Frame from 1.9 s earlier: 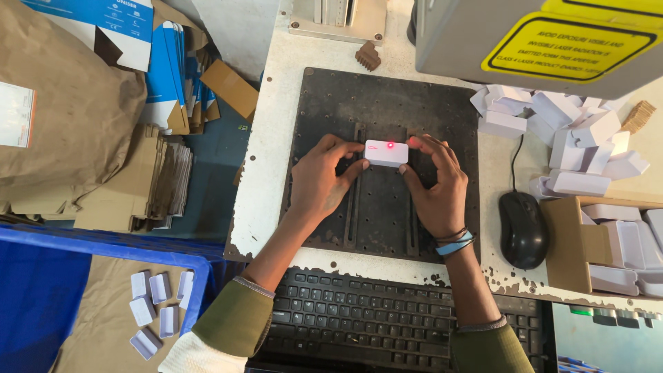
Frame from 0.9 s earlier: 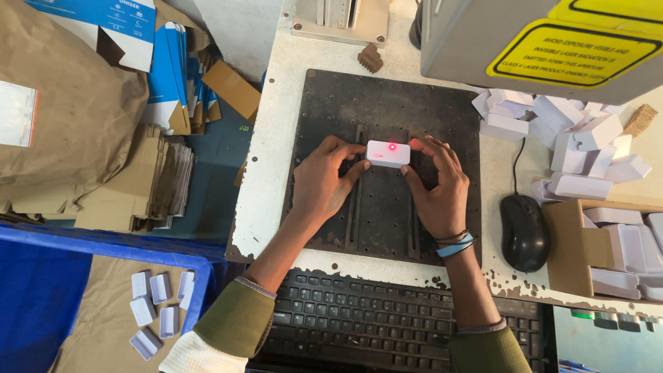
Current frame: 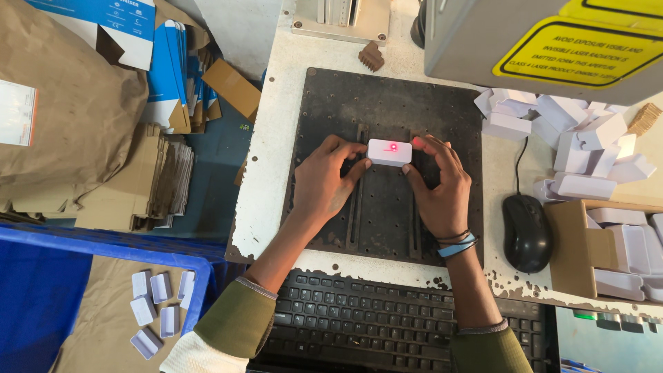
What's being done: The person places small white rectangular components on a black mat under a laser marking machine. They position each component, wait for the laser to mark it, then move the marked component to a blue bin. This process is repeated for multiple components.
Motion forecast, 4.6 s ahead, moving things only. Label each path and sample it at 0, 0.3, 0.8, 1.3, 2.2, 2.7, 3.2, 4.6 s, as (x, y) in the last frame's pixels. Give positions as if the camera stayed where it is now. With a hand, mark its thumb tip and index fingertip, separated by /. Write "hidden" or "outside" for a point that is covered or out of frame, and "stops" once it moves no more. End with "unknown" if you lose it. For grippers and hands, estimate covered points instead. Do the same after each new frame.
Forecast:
left hand: (367, 163)/(363, 151) (368, 163)/(362, 150) (366, 163)/(360, 149) (310, 163)/(309, 157) (294, 178)/(293, 171) (307, 174)/(305, 169) (336, 137)/(334, 136) (341, 140)/(339, 139)
right hand: (406, 168)/(418, 141) (406, 167)/(418, 140) (404, 167)/(419, 138) (471, 281)/(462, 279) (461, 296)/(467, 290) (443, 177)/(439, 170) (426, 154)/(427, 148) (425, 152)/(425, 148)

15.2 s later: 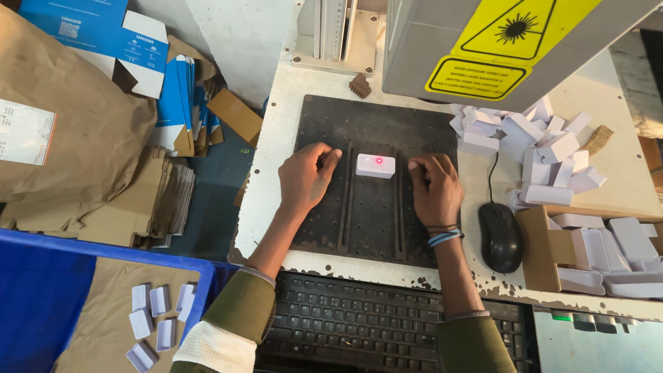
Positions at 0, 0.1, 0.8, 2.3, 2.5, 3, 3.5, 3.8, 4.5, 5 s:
small white rectangular plastic component: (480, 126) (480, 126) (480, 126) (410, 143) (377, 161) (377, 166) stops
left hand: (339, 153)/(331, 159) (339, 153)/(331, 159) (358, 166)/(349, 149) (262, 200)/(258, 181) (359, 180)/(352, 148) (362, 177)/(355, 154) stops
right hand: (411, 165)/(414, 164) (411, 165)/(414, 164) (412, 165)/(414, 164) (412, 162)/(428, 147) (382, 174)/(396, 150) (382, 179)/(400, 146) stops

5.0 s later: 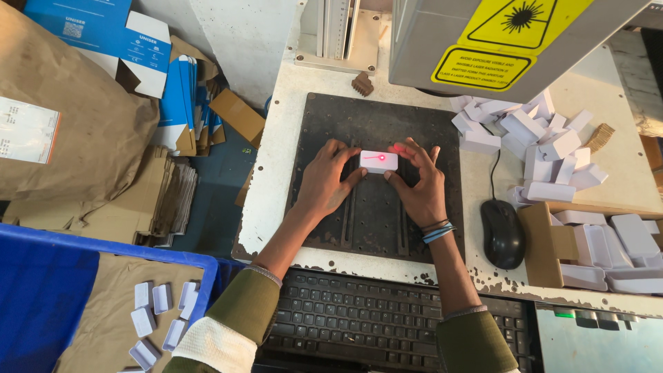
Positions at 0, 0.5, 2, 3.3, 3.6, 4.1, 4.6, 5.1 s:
left hand: (365, 173)/(357, 151) (363, 171)/(355, 146) (364, 171)/(355, 146) (308, 126)/(325, 125) (311, 124)/(328, 129) (318, 127)/(332, 133) (322, 129)/(334, 133) (324, 128)/(335, 130)
right hand: (387, 175)/(403, 141) (388, 173)/(399, 146) (389, 173)/(406, 141) (440, 313)/(445, 300) (440, 215)/(440, 208) (435, 203)/(433, 199) stops

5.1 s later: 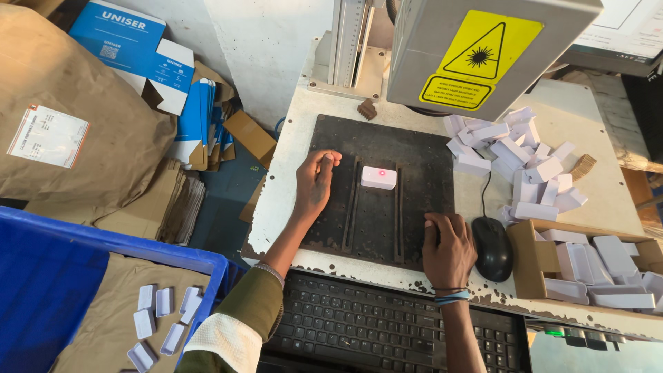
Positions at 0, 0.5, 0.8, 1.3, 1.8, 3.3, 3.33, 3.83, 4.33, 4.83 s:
left hand: (332, 147)/(342, 150) (332, 149)/(341, 151) (333, 151)/(341, 153) (334, 159)/(341, 161) (335, 161)/(341, 164) (339, 152)/(345, 154) stops
right hand: (430, 221)/(428, 218) (429, 222)/(428, 218) (429, 223)/(428, 218) (429, 225)/(429, 221) (429, 224)/(429, 220) (414, 186)/(412, 181) stops

